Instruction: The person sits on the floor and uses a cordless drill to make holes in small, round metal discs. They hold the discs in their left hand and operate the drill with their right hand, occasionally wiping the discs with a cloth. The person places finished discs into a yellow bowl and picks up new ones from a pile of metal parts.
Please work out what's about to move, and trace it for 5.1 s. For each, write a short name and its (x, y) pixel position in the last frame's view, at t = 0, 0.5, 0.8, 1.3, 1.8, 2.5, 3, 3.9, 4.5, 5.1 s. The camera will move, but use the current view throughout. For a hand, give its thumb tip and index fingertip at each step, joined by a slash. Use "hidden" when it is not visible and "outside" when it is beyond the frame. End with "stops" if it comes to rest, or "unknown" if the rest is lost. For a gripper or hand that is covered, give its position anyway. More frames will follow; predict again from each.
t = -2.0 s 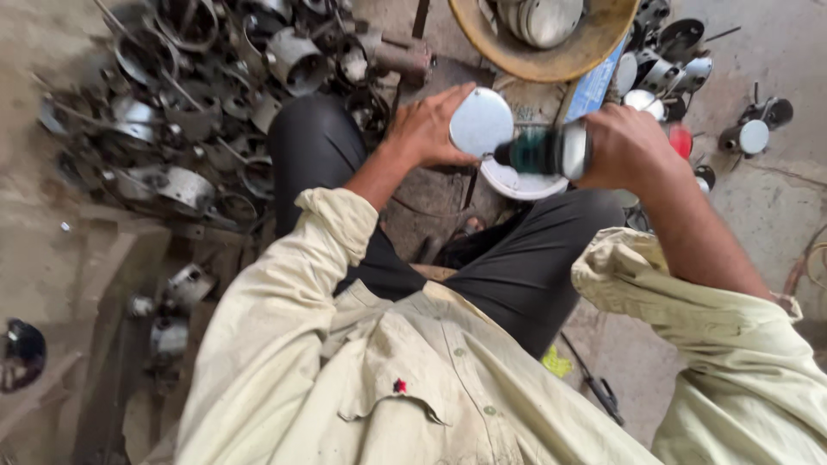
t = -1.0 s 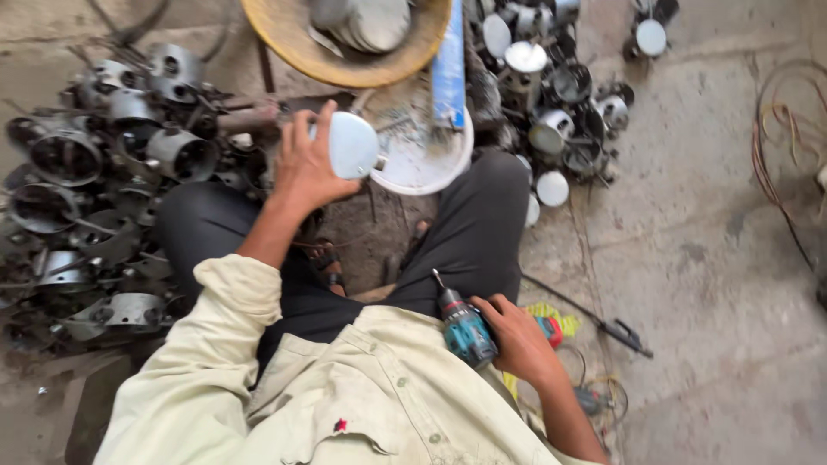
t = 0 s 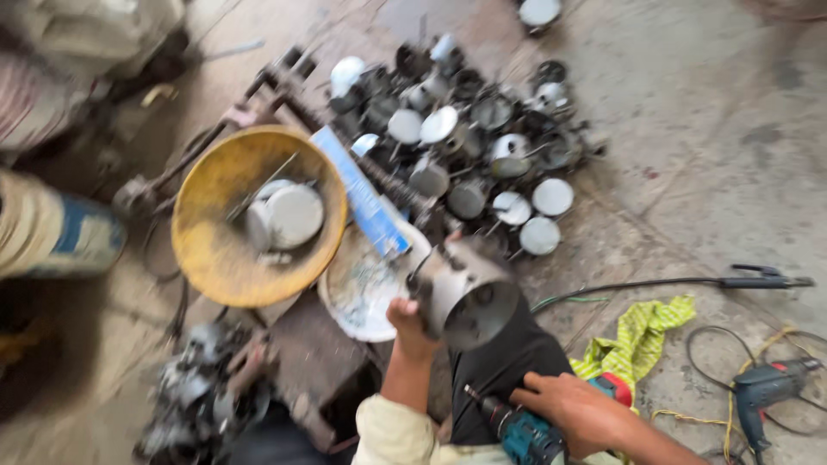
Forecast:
teal cordless drill: (527, 433) (502, 413) (518, 421) (507, 416) (515, 401) (497, 385) (490, 352) (512, 385) (517, 397) (517, 397)
metal cylinder housing with attached lid: (465, 296) (453, 291) (463, 285) (459, 265) (488, 264) (445, 80) (496, 37) stops
open metal cylinder housing with rod: (227, 409) (227, 409) (227, 409) (227, 409) (227, 409) (227, 409) (227, 409) (227, 409) (190, 398) (313, 326)
left hand: (405, 290)/(446, 244) (402, 283)/(465, 229) (410, 276)/(464, 227) (408, 270)/(467, 242) (441, 261)/(476, 246) (456, 139)/(444, 128) (258, 378)/(245, 366) (249, 420)/(209, 438) (217, 393)/(173, 404) (335, 343)/(330, 325)
right hand: (566, 443)/(514, 396) (530, 419)/(499, 392) (554, 431)/(507, 391) (542, 434)/(489, 380) (555, 426)/(504, 371) (531, 403)/(493, 372) (530, 372)/(505, 352) (531, 349)/(506, 324) (548, 367)/(513, 320) (416, 264)/(401, 253)

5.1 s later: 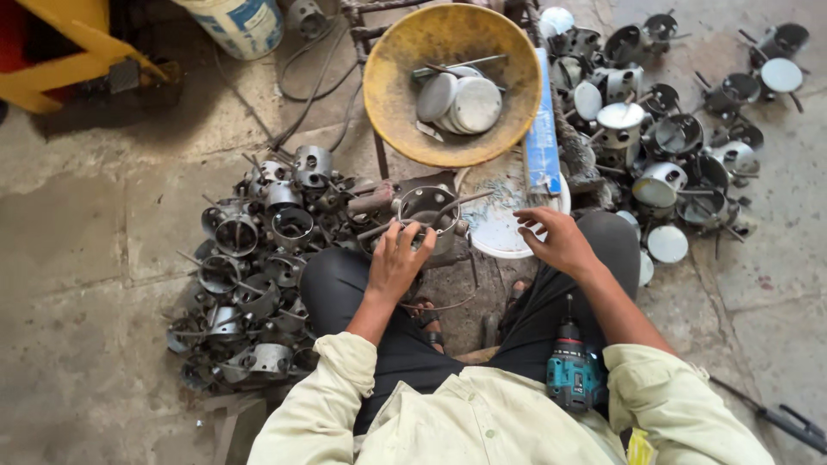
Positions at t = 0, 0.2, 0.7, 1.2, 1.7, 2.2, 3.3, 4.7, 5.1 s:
open metal cylinder housing with rod: (428, 216) (430, 215) (409, 213) stops
round silver metal disc: hidden hidden hidden (446, 104) (447, 154) (476, 220) (539, 159) (566, 219) (435, 215)
yellow-green checked cloth: (712, 447) (712, 447) (712, 447) (712, 447) (712, 447) (674, 432) (630, 177) (620, 191) (669, 308)
left hand: (420, 246)/(431, 227) (441, 273)/(433, 228) (452, 139)/(455, 82) (441, 142)/(479, 99) (465, 193)/(467, 128) (494, 254)/(485, 184) (525, 144)/(565, 149) (528, 210)/(547, 209) (434, 225)/(427, 204)
right hand: (522, 232)/(516, 214) (530, 225)/(525, 212) (512, 232)/(509, 210) (502, 234)/(500, 217) (635, 286)/(640, 272) (601, 413)/(611, 421) (531, 196)/(533, 180) (631, 198)/(631, 193) (708, 241)/(735, 224)

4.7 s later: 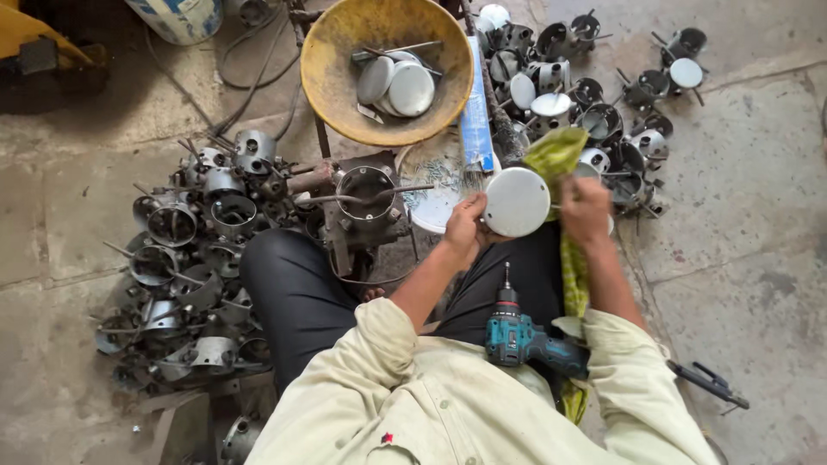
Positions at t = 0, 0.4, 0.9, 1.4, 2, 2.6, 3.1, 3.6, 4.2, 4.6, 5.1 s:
teal cordless drill: (516, 338) (516, 338) (516, 338) (516, 338) (516, 338) (516, 338) (516, 338) (516, 338) (500, 331) (481, 318) (472, 294)
round silver metal disc: (516, 203) (395, 199) (371, 178) stops
yellow-green checked cloth: (560, 168) (605, 279) (594, 300) stops
small silver screw: hidden hidden hidden hidden hidden hidden hidden hidden (445, 257) (420, 253) (397, 248)
left hand: (481, 195)/(498, 194) (394, 207)/(386, 188) (378, 193)/(369, 191) (375, 201)/(370, 217) (386, 215)/(385, 232) (437, 248)/(431, 252) (450, 263)/(446, 257) (469, 284)/(479, 274) (435, 260)/(437, 255) (397, 243)/(403, 238) (386, 241)/(393, 240)
right hand: (571, 182)/(571, 179) (635, 220)/(657, 205) (418, 215)/(413, 151) (390, 217)/(371, 157) (449, 169)/(452, 164) (467, 176)/(465, 168) (462, 187)/(464, 183) (476, 293)/(476, 278) (502, 367)/(514, 291) (507, 370)/(474, 274) (458, 328)/(449, 284)

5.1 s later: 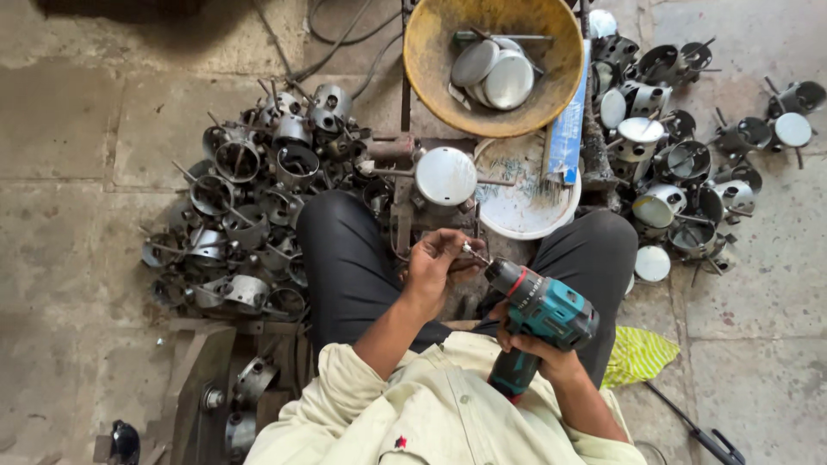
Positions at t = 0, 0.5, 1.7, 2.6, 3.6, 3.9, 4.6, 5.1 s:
teal cordless drill: (545, 313) (539, 302) (550, 291) (562, 288) (507, 237) (508, 222) (491, 117) (483, 106)
open metal cylinder housing with rod: (446, 187) (446, 187) (446, 187) (455, 191) (460, 204) (457, 204) (456, 182) (457, 185)
round silver metal disc: (446, 176) (446, 176) (446, 176) (456, 181) (461, 197) (458, 195) (457, 172) (457, 172)
small silver screw: (467, 248) (463, 239) (479, 229) (505, 220) (469, 174) (464, 170) (454, 150) (454, 152)
left hand: (457, 239)/(463, 239) (456, 233)/(461, 232) (471, 218)/(473, 202) (460, 206)/(445, 145) (460, 223)/(463, 164) (459, 222)/(461, 163) (458, 193)/(449, 137) (459, 193)/(452, 138)
right hand: (516, 341)/(511, 295) (519, 334)/(495, 310) (523, 321)/(514, 281) (530, 308)/(538, 280) (503, 262)/(515, 217) (504, 258)/(515, 205) (512, 152)/(509, 133) (509, 139)/(509, 137)

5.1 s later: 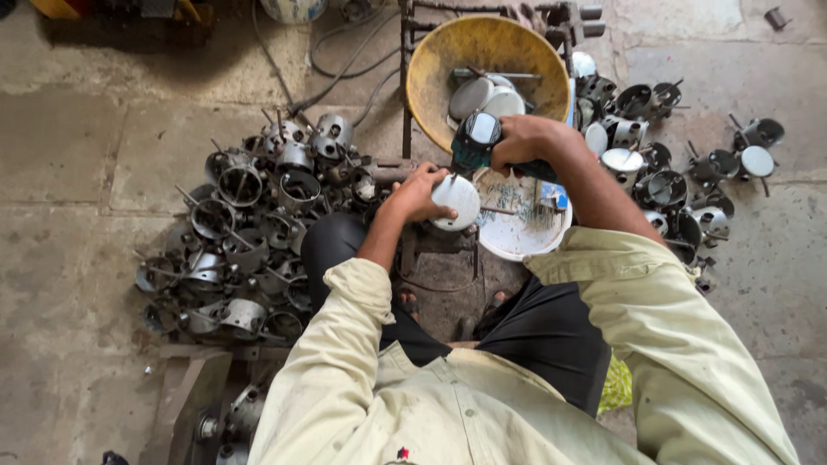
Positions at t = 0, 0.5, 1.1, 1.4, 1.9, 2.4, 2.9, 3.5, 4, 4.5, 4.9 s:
teal cordless drill: (478, 142) (471, 143) (459, 134) (458, 135) (473, 138) (606, 249) (598, 267) (597, 273) (602, 276) (592, 292) (512, 312)
small silver screw: hidden hidden hidden hidden hidden hidden hidden hidden hidden (506, 256) (450, 248)
left hand: (455, 222)/(447, 172) (449, 219)/(445, 168) (450, 214)/(439, 167) (448, 214)/(439, 167) (448, 212)/(439, 166) (449, 211)/(446, 165) (453, 209)/(450, 173) (529, 222)/(540, 218) (521, 220)/(524, 218) (504, 259)/(505, 251) (445, 235)/(448, 231)
right hand: (503, 171)/(502, 170) (493, 170)/(494, 168) (493, 168)/(489, 164) (494, 168)/(482, 159) (501, 172)/(495, 161) (597, 279)/(614, 230) (588, 296)/(611, 253) (583, 299)/(608, 260) (588, 301)/(609, 261) (583, 313)/(604, 273) (486, 340)/(480, 315)

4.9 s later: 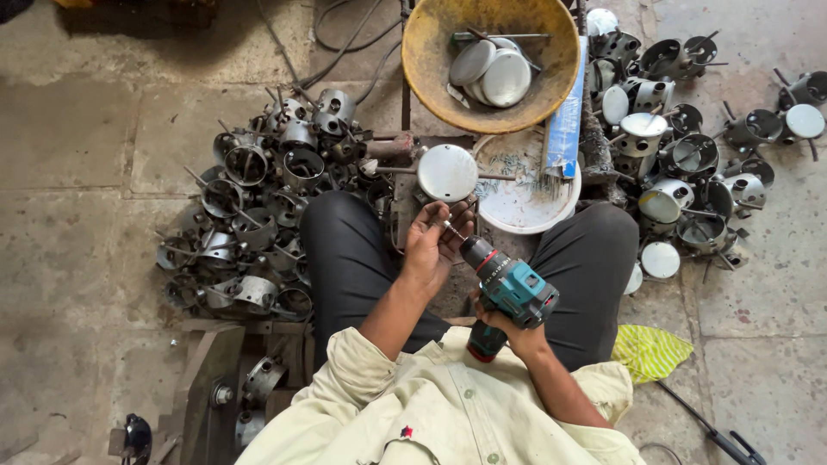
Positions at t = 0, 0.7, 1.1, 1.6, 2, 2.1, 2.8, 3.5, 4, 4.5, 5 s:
teal cordless drill: (514, 289) (522, 284) (501, 304) (515, 285) (549, 267) (545, 266) (520, 236) (505, 212) (498, 197) (479, 189) (472, 182)
open metal cylinder housing with rod: (447, 182) (447, 182) (447, 182) (447, 182) (442, 191) (443, 192) (445, 201) stops
round silver metal disc: (447, 173) (447, 173) (447, 173) (447, 173) (443, 184) (445, 186) (447, 199) (448, 203) (447, 201) stops
small silver screw: (447, 223) (456, 221) (452, 227) (449, 221) (495, 206) (484, 210) (458, 211) (441, 209) (442, 214) hidden hidden
left hand: (442, 210)/(445, 206) (448, 213)/(448, 207) (441, 218)/(444, 203) (450, 225)/(451, 199) (446, 213)/(421, 150) (444, 212)/(425, 151) (439, 228)/(428, 167) (441, 238)/(431, 174) stops
right hand: (486, 318)/(481, 292) (494, 319)/(485, 293) (484, 319)/(496, 283) (489, 320)/(480, 292) (518, 289)/(522, 269) (519, 289)/(523, 262) (523, 260)/(512, 223) (518, 228)/(498, 200) (516, 218)/(501, 191) (498, 201)/(493, 188) (494, 200)/(489, 183)

